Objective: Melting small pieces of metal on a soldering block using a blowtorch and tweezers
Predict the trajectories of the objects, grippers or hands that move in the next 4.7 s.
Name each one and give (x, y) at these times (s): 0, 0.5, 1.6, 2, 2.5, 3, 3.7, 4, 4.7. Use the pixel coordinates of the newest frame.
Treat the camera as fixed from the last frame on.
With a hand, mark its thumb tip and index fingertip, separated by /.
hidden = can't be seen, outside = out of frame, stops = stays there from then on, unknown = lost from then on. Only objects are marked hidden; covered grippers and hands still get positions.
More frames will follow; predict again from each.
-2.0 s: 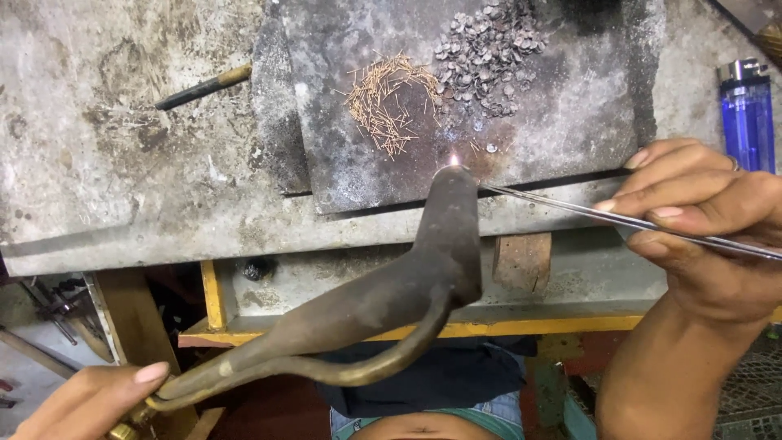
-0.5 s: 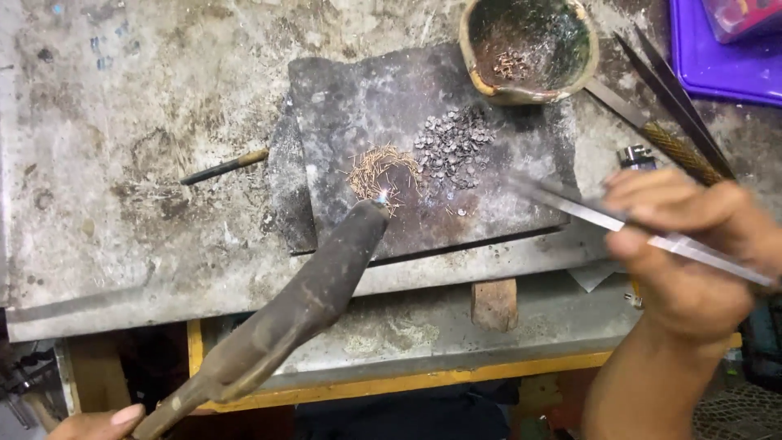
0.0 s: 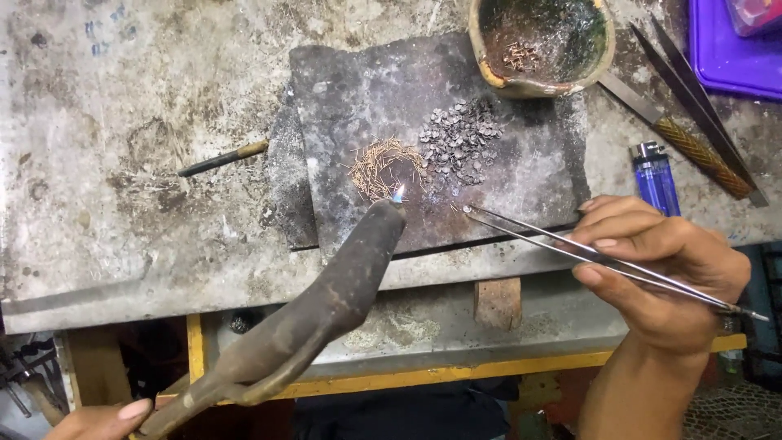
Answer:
blowtorch with brass handle: (301, 334) (356, 357) (363, 344) (358, 338) (277, 338) (295, 334) (281, 333) (277, 336) (267, 324)
long steel tweezers: (617, 265) (605, 274) (611, 278) (610, 275) (601, 269) (601, 272) (612, 265) (613, 274) (618, 191)
small metal disc: (467, 210) (451, 236) stops
right hand: (574, 270)/(606, 254) (559, 276)/(587, 264) (568, 282)/(596, 267) (573, 277)/(605, 261) (559, 262)/(592, 262) (570, 278)/(597, 264) (582, 252)/(604, 258) (596, 257)/(616, 273) (537, 183)/(600, 216)

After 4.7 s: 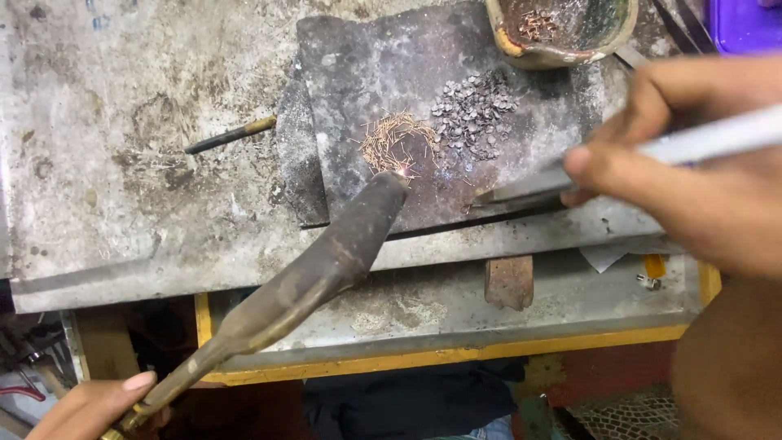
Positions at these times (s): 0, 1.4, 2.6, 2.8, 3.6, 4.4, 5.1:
blowtorch with brass handle: (275, 306) (363, 326) (364, 326) (364, 328) (361, 329) (312, 337) (272, 300)
long steel tweezers: (648, 153) (619, 231) (612, 233) (612, 234) (611, 235) (613, 236) (699, 101)
left hand: outside/(151, 374) outside/(223, 365) (190, 436)/(223, 369) (185, 434)/(224, 372) (186, 431)/(221, 375) outside/(165, 389) (137, 418)/(152, 373)
right hand: (560, 148)/(627, 180) (600, 242)/(625, 232) (594, 246)/(621, 233) (595, 246)/(623, 231) (593, 247)/(622, 233) (592, 249)/(625, 235) (740, 142)/(724, 131)

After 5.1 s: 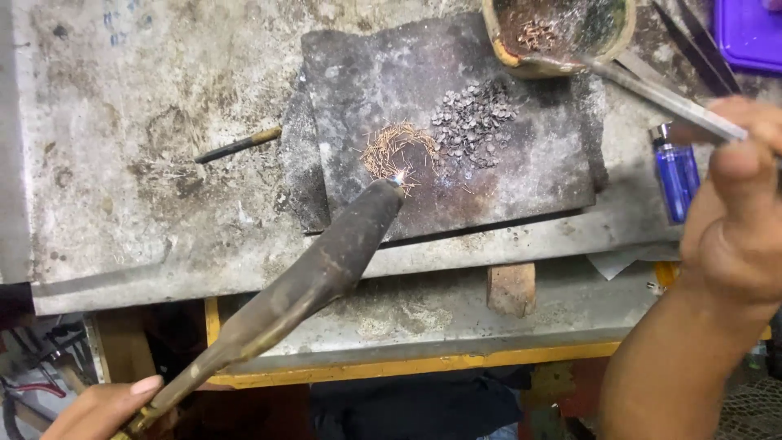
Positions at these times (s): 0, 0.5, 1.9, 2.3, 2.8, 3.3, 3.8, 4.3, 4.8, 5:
blowtorch with brass handle: (279, 306) (286, 300) (351, 317) (347, 315) (352, 314) (338, 308) (340, 308) (337, 308) (302, 304) (305, 307)
long steel tweezers: (690, 111) (624, 237) (626, 253) (617, 254) (618, 252) (624, 247) (621, 245) (619, 246) (623, 97) (549, 79)
left hand: (147, 419)/(162, 375) outside/(164, 371) outside/(222, 367) outside/(222, 365) (201, 425)/(233, 361) outside/(202, 363) outside/(208, 364) outside/(204, 365) outside/(184, 366) outside/(187, 366)
right hand: (731, 152)/(717, 141) (570, 228)/(606, 220) (588, 257)/(621, 246) (571, 256)/(603, 244) (575, 258)/(608, 241) (577, 245)/(613, 237) (574, 247)/(610, 237) (572, 242)/(605, 237) (643, 128)/(741, 123) (483, 135)/(568, 131)

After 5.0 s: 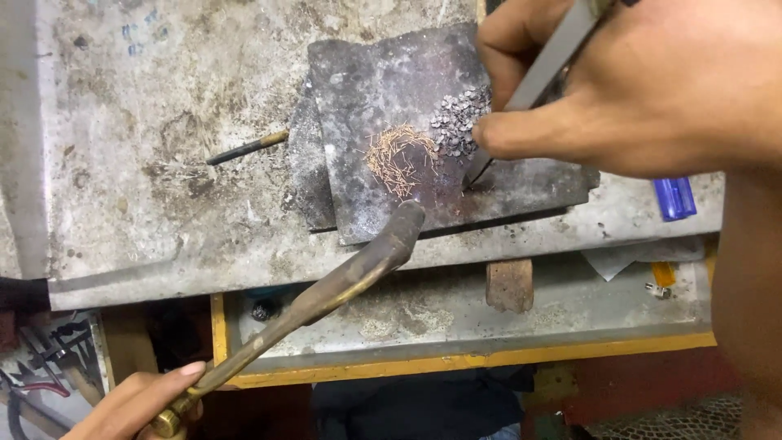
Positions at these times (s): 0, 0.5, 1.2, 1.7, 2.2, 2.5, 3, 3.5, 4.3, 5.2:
blowtorch with brass handle: (312, 304) (344, 311) (360, 311) (360, 318) (359, 318) (358, 319) (356, 320) (357, 322) (358, 320) (341, 325)
long steel tweezers: (544, 76) (622, 232) (619, 239) (610, 241) (611, 241) (606, 241) stops
left hand: outside/(197, 360) outside/(216, 366) (209, 436)/(234, 358) outside/(234, 360) (212, 425)/(238, 364) (202, 421)/(234, 365) (197, 419)/(233, 369) (194, 427)/(232, 368) outside/(232, 363) (188, 427)/(218, 370)
right hand: (483, 130)/(562, 124) (584, 237)/(613, 234) (579, 246)/(605, 238) (573, 247)/(599, 237) (571, 248)/(598, 237) (567, 246)/(595, 237) (573, 248)/(600, 237) (568, 246)/(597, 237) (570, 246)/(599, 239) (569, 247)/(602, 241)

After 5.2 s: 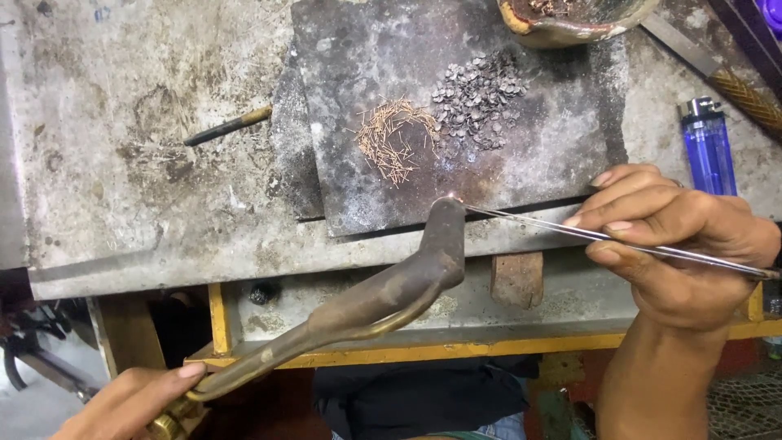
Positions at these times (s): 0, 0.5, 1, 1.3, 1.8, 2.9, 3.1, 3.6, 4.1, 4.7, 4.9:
blowtorch with brass handle: (336, 318) (317, 317) (301, 291) (296, 288) (300, 291) (298, 293) (297, 291) (295, 294) (295, 293) (325, 304) (338, 305)
long steel tweezers: (623, 242) (626, 244) (735, 66) (708, 113) (631, 237) (719, 116) (734, 68) (646, 231) (636, 221) (628, 247) (627, 249)
small metal disc: hidden hidden hidden hidden hidden hidden hidden hidden (477, 144) (454, 192) (454, 192)
left hand: (176, 422)/(206, 365) (173, 434)/(190, 367) (177, 427)/(186, 358) (177, 420)/(182, 356) (178, 381)/(192, 385) (182, 430)/(183, 357) (179, 427)/(180, 358) (173, 435)/(177, 361) (174, 438)/(176, 361) (187, 429)/(205, 362) (192, 433)/(210, 360)
right hand: (584, 247)/(623, 242) (584, 249)/(621, 240) (758, 78)/(775, 79) (699, 142)/(761, 130) (575, 230)/(617, 221) (715, 129)/(760, 119) (710, 44)/(769, 49) (591, 222)/(631, 217) (583, 215)/(618, 205) (570, 249)/(608, 238) (572, 250)/(609, 239)

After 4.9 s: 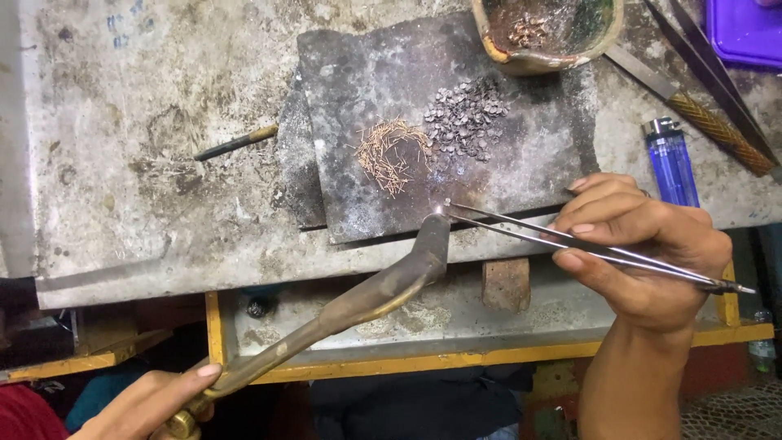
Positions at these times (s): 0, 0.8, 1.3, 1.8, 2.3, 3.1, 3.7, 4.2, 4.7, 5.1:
blowtorch with brass handle: (336, 313) (348, 303) (349, 303) (336, 304) (314, 301) (307, 301) (293, 302) (295, 301) (306, 299) (319, 304)
long steel tweezers: (601, 249) (602, 249) (603, 249) (619, 240) (618, 234) (618, 225) (601, 97) (619, 215) (596, 239) (600, 239)
left hand: outside/(211, 367) (191, 408)/(228, 356) (193, 413)/(228, 359) (185, 421)/(210, 361) (175, 423)/(199, 361) (169, 424)/(191, 363) (160, 433)/(179, 374) (164, 435)/(182, 372) (173, 429)/(193, 366) (182, 421)/(205, 365)
right hand: (553, 252)/(585, 240) (552, 249)/(585, 236) (552, 251)/(586, 239) (572, 237)/(604, 231) (589, 231)/(621, 225) (577, 204)/(607, 218) (547, 160)/(606, 170) (580, 206)/(619, 219) (547, 226)/(577, 230) (553, 229)/(584, 231)

